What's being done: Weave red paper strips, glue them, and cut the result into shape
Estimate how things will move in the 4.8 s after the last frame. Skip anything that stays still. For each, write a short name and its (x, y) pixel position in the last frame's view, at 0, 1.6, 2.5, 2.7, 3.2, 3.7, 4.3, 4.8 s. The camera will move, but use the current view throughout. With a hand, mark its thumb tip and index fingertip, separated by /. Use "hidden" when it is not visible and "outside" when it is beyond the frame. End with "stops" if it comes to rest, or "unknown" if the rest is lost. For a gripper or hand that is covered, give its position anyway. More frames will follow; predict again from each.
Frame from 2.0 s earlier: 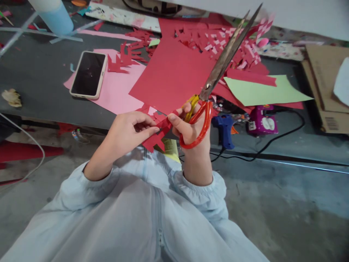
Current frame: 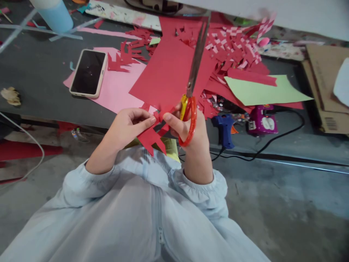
scissors with red and yellow handles: (190, 89) (158, 134) (154, 132) (153, 132) (155, 132) (155, 133) stops
red paper cutout: (153, 133) (135, 107) (143, 114) stops
left hand: (159, 120)/(153, 125) (134, 99)/(130, 106) (147, 105)/(142, 111) (147, 105)/(141, 110) (151, 104)/(142, 112) stops
right hand: (160, 112)/(176, 113) (155, 152)/(156, 154) (153, 147)/(151, 151) (153, 148)/(150, 152) (159, 147)/(149, 151) (156, 147)/(147, 152) stops

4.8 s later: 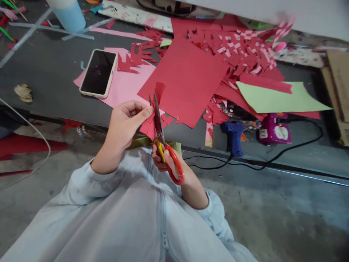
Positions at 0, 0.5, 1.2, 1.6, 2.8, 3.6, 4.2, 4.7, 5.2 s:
scissors with red and yellow handles: (160, 136) (176, 122) (214, 89) (213, 88) (165, 141) (165, 139) (164, 139) stops
red paper cutout: (151, 118) (150, 116) (161, 132) (163, 137) (149, 118) (156, 125) stops
left hand: (160, 107)/(149, 115) (156, 106)/(148, 113) (162, 124)/(156, 128) (167, 131)/(158, 133) (151, 108)/(145, 113) (158, 116)/(152, 121) (159, 115)/(153, 122) (158, 115)/(152, 122) (154, 115)/(152, 122)

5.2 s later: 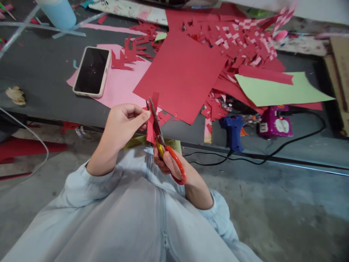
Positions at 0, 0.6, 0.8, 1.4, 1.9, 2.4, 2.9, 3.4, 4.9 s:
scissors with red and yellow handles: (160, 138) (160, 139) (159, 139) (158, 140) (157, 132) (200, 89) (190, 77) (201, 82) (165, 128)
red paper cutout: (151, 124) (150, 125) (149, 125) (149, 127) (149, 121) (150, 110) (153, 123) (151, 118) (137, 96)
left hand: (150, 114)/(147, 121) (148, 115)/(146, 121) (148, 115)/(146, 121) (147, 116)/(146, 122) (150, 109)/(145, 114) (148, 94)/(141, 101) (154, 114)/(146, 118) (153, 115)/(150, 120) (141, 90)/(135, 93)
right hand: (160, 153)/(155, 158) (159, 152)/(162, 162) (159, 153)/(162, 162) (159, 153)/(163, 163) (159, 147)/(163, 159) (184, 111)/(186, 124) (160, 110)/(175, 109) (167, 102)/(179, 105) (160, 149)/(158, 151)

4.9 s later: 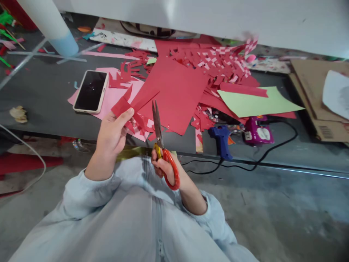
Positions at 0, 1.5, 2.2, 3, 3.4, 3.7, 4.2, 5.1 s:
scissors with red and yellow handles: (159, 140) (161, 140) (158, 140) (158, 141) (157, 140) (155, 140) (153, 141) (152, 143)
red paper cutout: (133, 114) (146, 121) (143, 122) (145, 123) (145, 124) (142, 123) (141, 128) (139, 132)
left hand: (136, 109)/(131, 111) (153, 119)/(147, 124) (151, 118)/(145, 120) (151, 120)/(145, 126) (151, 124)/(145, 128) (148, 119)/(144, 122) (146, 124)/(143, 126) (144, 123)/(137, 130)
right hand: (155, 161)/(154, 162) (161, 151)/(156, 161) (159, 154)/(156, 164) (159, 152)/(155, 163) (159, 151)/(156, 164) (155, 151)/(154, 163) (154, 154)/(155, 165) (154, 157)/(153, 167)

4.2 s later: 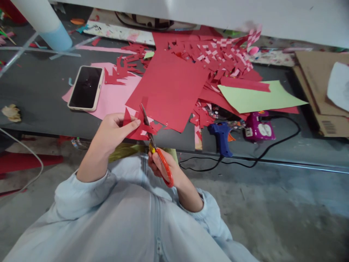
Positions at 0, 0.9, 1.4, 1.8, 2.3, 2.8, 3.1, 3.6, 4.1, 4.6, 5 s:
scissors with red and yellow handles: (151, 139) (149, 142) (149, 142) (148, 142) (147, 143) (148, 142) (148, 142) (148, 142) (153, 133) (179, 77) (188, 78)
red paper cutout: (137, 126) (135, 131) (134, 131) (134, 131) (134, 132) (138, 134) (138, 133) (138, 134) (138, 127) (140, 119) (146, 106)
left hand: (142, 122)/(139, 124) (141, 121)/(133, 128) (141, 121)/(135, 128) (142, 122)/(134, 128) (140, 123)/(133, 130) (142, 126)/(135, 131) (143, 125)/(135, 130) (143, 125)/(135, 131) (142, 120)/(136, 123) (147, 122)/(139, 119) (144, 104)/(145, 96)
right hand: (152, 152)/(152, 163) (152, 155)/(151, 165) (151, 155)/(151, 165) (150, 155)/(152, 166) (150, 156)/(154, 167) (152, 161)/(150, 166) (153, 157)/(150, 165) (152, 154)/(154, 166) (156, 144)/(157, 158) (158, 110)/(170, 114) (163, 105)/(178, 108)

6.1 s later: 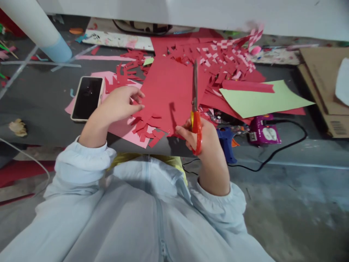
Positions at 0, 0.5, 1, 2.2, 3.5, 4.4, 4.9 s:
scissors with red and yellow handles: (195, 108) (148, 107) (71, 92) (19, 95) stops
red paper cutout: (139, 112) (135, 109) hidden hidden (146, 121) (118, 125) (112, 127)
large red paper sheet: (174, 92) (174, 92) (174, 92) (174, 92) (174, 92) (169, 94) (180, 85)
left hand: (141, 110)/(143, 105) (150, 135)/(142, 140) (71, 115)/(70, 119) unknown
right hand: (174, 127)/(187, 128) (147, 124)/(153, 122) (96, 116)/(102, 105) (103, 133)/(95, 123) (175, 147)/(174, 150) (176, 132)/(188, 129) (213, 108)/(214, 110)

